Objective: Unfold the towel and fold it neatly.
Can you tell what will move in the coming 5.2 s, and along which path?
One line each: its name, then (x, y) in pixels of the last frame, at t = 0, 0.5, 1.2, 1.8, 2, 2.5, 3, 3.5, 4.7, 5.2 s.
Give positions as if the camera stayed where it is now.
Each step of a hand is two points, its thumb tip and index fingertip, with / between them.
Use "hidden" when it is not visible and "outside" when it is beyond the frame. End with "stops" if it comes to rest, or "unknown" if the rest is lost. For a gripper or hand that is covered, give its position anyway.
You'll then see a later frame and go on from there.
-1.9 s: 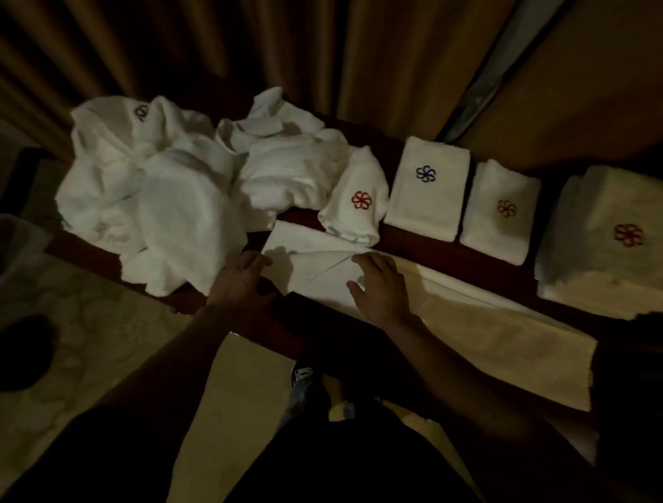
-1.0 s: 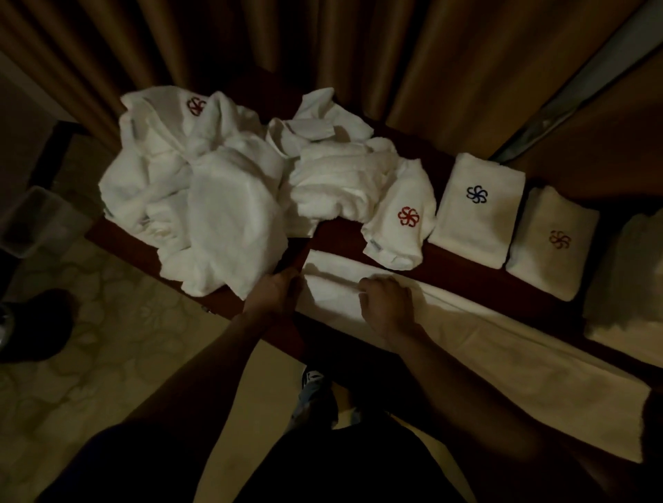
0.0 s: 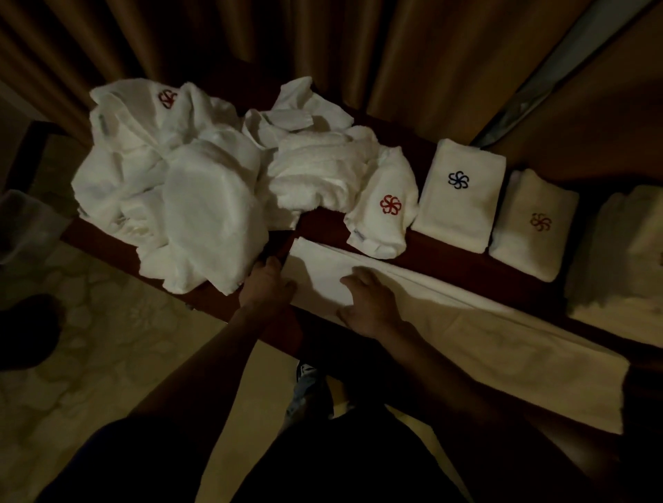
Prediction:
white towel with red flower emblem: (445, 324) (443, 328) (469, 339) (514, 341) (515, 348) (505, 350) (538, 376) (532, 378) (490, 343) (468, 327)
left hand: (294, 283)/(276, 271) (294, 291)/(278, 276) (362, 266)/(353, 261) (450, 282)/(447, 256) (460, 293)/(458, 279) (464, 310)/(462, 286) (580, 366)/(580, 337) (606, 373)/(615, 346) (519, 304)/(528, 295) (418, 292)/(426, 279)
right hand: (339, 310)/(343, 276) (320, 316)/(330, 288) (343, 289)/(357, 291) (483, 342)/(492, 348) (514, 358)/(510, 363) (497, 373)/(501, 384) (609, 400)/(631, 408) (626, 421)/(630, 430) (550, 369)/(558, 365) (427, 346)/(433, 330)

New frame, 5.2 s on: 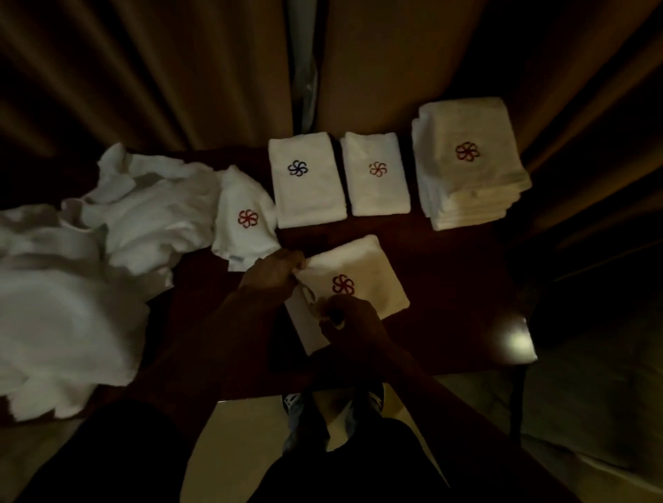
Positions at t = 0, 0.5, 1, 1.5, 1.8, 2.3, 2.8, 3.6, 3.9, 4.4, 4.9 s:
white towel with red flower emblem: (350, 285) (339, 290) (339, 288) (334, 295) (338, 303) (325, 305) (336, 280) (377, 176) (381, 166) (377, 167) (376, 168)
left hand: (299, 280)/(301, 265) (272, 292)/(286, 283) (298, 301)/(284, 278) (305, 316)/(286, 278) (311, 325)/(287, 281) (305, 308)/(282, 282) (314, 293)/(304, 271) (366, 185)/(346, 179) (374, 174)/(352, 171) (369, 180)/(335, 163) (350, 184)/(313, 151)
right hand: (323, 321)/(324, 305) (311, 336)/(311, 324) (305, 320)/(318, 305) (343, 310)/(367, 281) (362, 303)/(396, 311) (336, 311)/(352, 305) (355, 281)/(375, 273) (405, 182)/(419, 132) (411, 171)/(405, 144) (391, 181)/(408, 153) (362, 177)/(385, 145)

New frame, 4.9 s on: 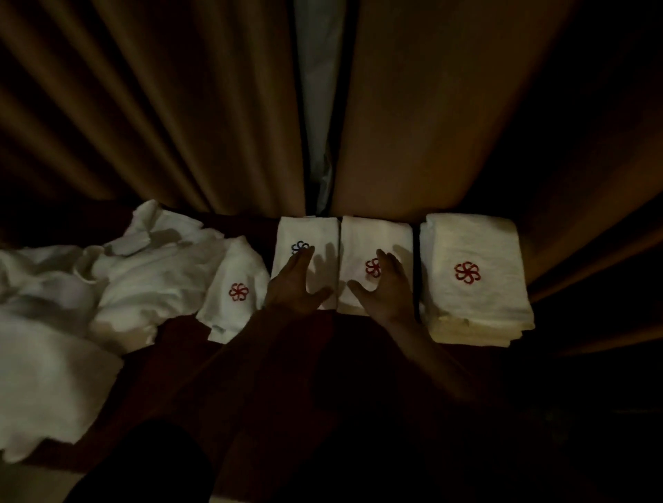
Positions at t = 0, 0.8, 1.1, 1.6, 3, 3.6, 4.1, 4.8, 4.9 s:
white towel with red flower emblem: (229, 287) (229, 287) (229, 288) (231, 289) (256, 342) (260, 337) (294, 373) (324, 407) (325, 406)
left hand: (334, 286)/(307, 246) (200, 347)/(208, 331) (207, 350)/(217, 333) (208, 343)/(203, 328) (330, 387)/(330, 353) (269, 386)/(263, 348) (310, 425)/(314, 391) (304, 443)/(306, 414) (281, 434)/(280, 405)
right hand: (348, 281)/(381, 250) (227, 354)/(234, 332) (234, 351)/(237, 343) (246, 346)/(254, 338) (356, 414)/(383, 375) (330, 424)/(358, 378) (373, 467)/(421, 426) (396, 478)/(449, 438) (368, 463)/(411, 413)

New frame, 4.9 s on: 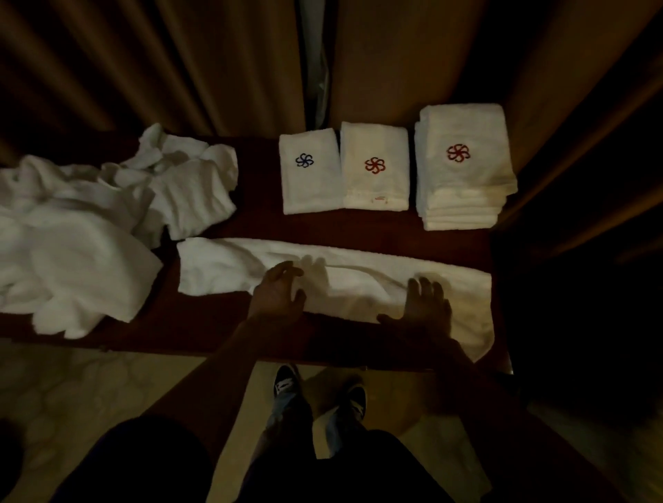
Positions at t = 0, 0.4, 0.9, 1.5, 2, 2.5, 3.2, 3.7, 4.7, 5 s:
white towel with red flower emblem: (337, 282) (342, 282) (327, 280) (325, 283) (319, 287) (307, 279) (307, 279) (319, 279) (316, 283) (318, 285)
left hand: (302, 294)/(299, 276) (222, 293)/(215, 273) (193, 296)/(189, 278) (184, 288)/(176, 282) (166, 278)/(162, 279) (158, 272)/(158, 280) (210, 275)/(202, 254) (236, 270)/(211, 247) (393, 312)/(403, 289) (399, 309)/(405, 289)
right hand: (377, 314)/(412, 277) (284, 292)/(296, 261) (263, 305)/(267, 280) (262, 292)/(263, 267) (231, 277)/(238, 258) (223, 257)/(230, 252) (231, 272)/(244, 259) (246, 271)/(267, 247) (451, 362)/(453, 322) (463, 338)/(463, 325)

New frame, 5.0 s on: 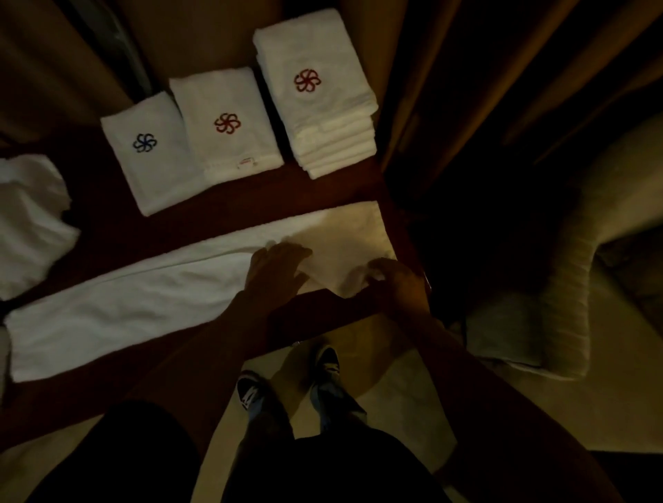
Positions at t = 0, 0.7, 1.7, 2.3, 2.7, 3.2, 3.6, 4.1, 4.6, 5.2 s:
white towel with red flower emblem: (207, 285) (210, 269) (221, 259) (219, 249) (179, 253) (132, 299) (114, 285) (189, 264) (192, 266) (185, 279)
left hand: (307, 274)/(308, 250) (293, 221)/(288, 222) (347, 220)/(339, 203) (356, 206)/(357, 184) (305, 187)/(305, 182) (180, 227)/(189, 214) (214, 222)/(218, 211) (317, 217)/(316, 199) (323, 234)/(314, 202) (70, 329)/(44, 306)
right hand: (375, 279)/(372, 265) (379, 208)/(384, 205) (379, 223)/(409, 219) (383, 240)/(387, 246) (332, 226)/(344, 228) (217, 279)/(222, 270) (244, 252)/(251, 251) (363, 224)/(371, 227) (327, 239)/(342, 219) (90, 328)/(101, 291)

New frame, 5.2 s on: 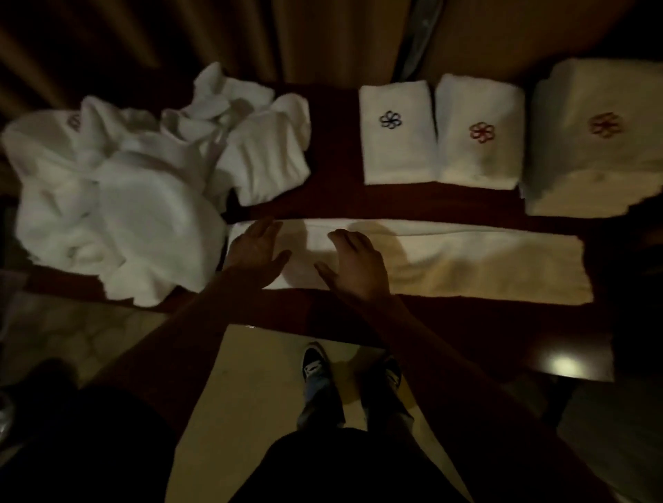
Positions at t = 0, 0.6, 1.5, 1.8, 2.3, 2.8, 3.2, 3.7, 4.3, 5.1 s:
white towel with red flower emblem: (409, 259) (376, 257) (414, 261) (470, 263) (490, 256) (494, 257) (487, 258) (481, 257) (472, 253) (479, 244)
left hand: (288, 253)/(274, 224) (244, 242)/(228, 216) (304, 193)/(299, 197) (392, 193)/(379, 193) (486, 230)/(454, 218) (493, 240)/(474, 221) (477, 238)/(476, 232) (449, 269)/(442, 227) (554, 271)/(537, 242) (574, 251)/(598, 229)
right hand: (317, 263)/(332, 236) (254, 297)/(264, 278) (277, 249)/(301, 250) (389, 246)/(402, 251) (475, 269)/(481, 274) (498, 272)/(503, 278) (495, 284)/(510, 272) (466, 278)/(490, 253) (573, 281)/(593, 283) (603, 295)/(603, 303)

